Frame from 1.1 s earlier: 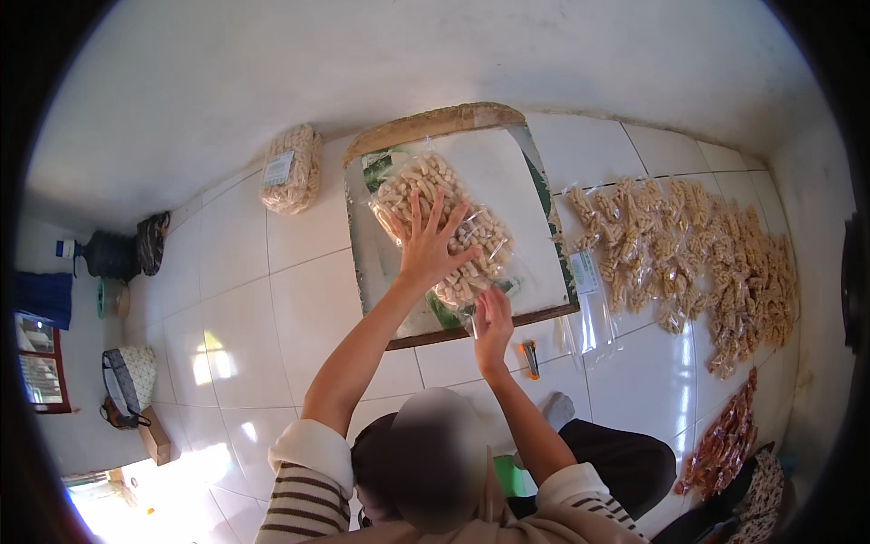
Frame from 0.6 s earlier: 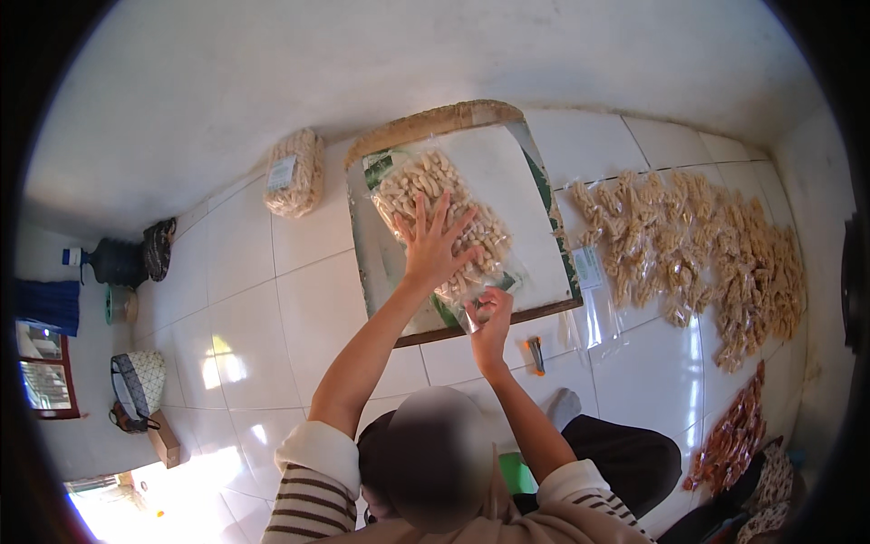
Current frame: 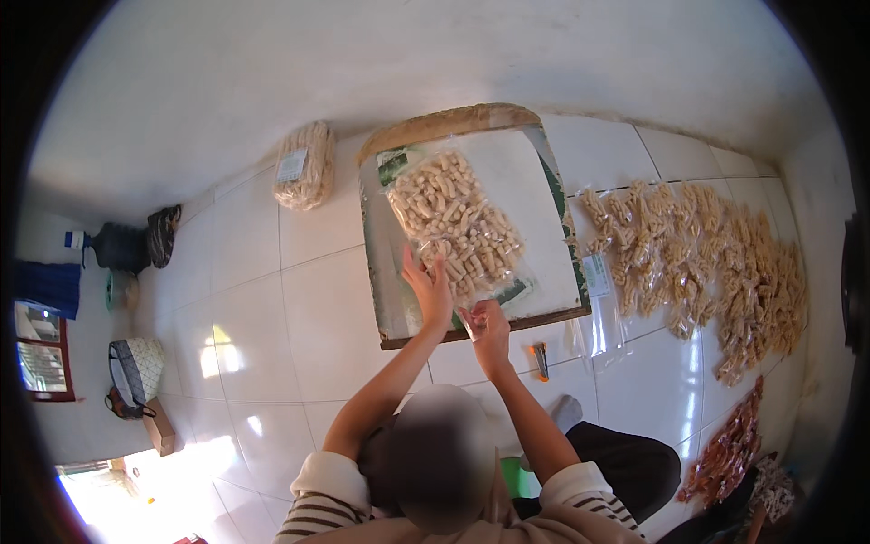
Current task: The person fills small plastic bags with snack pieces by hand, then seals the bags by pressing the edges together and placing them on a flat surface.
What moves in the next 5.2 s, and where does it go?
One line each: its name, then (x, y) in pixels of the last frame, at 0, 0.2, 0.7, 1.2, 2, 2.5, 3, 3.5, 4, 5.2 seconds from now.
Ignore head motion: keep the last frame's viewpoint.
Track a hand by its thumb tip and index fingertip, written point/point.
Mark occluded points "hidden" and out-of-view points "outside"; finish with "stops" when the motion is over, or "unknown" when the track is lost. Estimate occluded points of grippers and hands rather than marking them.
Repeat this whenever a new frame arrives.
large clear plastic bag of snack pieces: (455, 226) (459, 226) (464, 224) (458, 229) (460, 231) (458, 228) (458, 226) (458, 221) (457, 224) (434, 232)
left hand: (442, 252)/(415, 240) (443, 261)/(424, 257) (458, 269)/(459, 272) (461, 282)/(452, 282) (485, 263)/(465, 209) (495, 262)/(479, 207) (505, 287)/(510, 240) (534, 276)/(532, 272) (537, 282)/(540, 283) (612, 301)/(604, 285)
right hand: (465, 311)/(475, 301) (468, 311)/(466, 303) (470, 303)/(465, 293) (465, 304)/(465, 297) (489, 296)/(496, 287) (495, 294)/(528, 276) (497, 293)/(513, 266) (497, 280)/(518, 256) (488, 284)/(509, 258) (614, 317)/(628, 301)

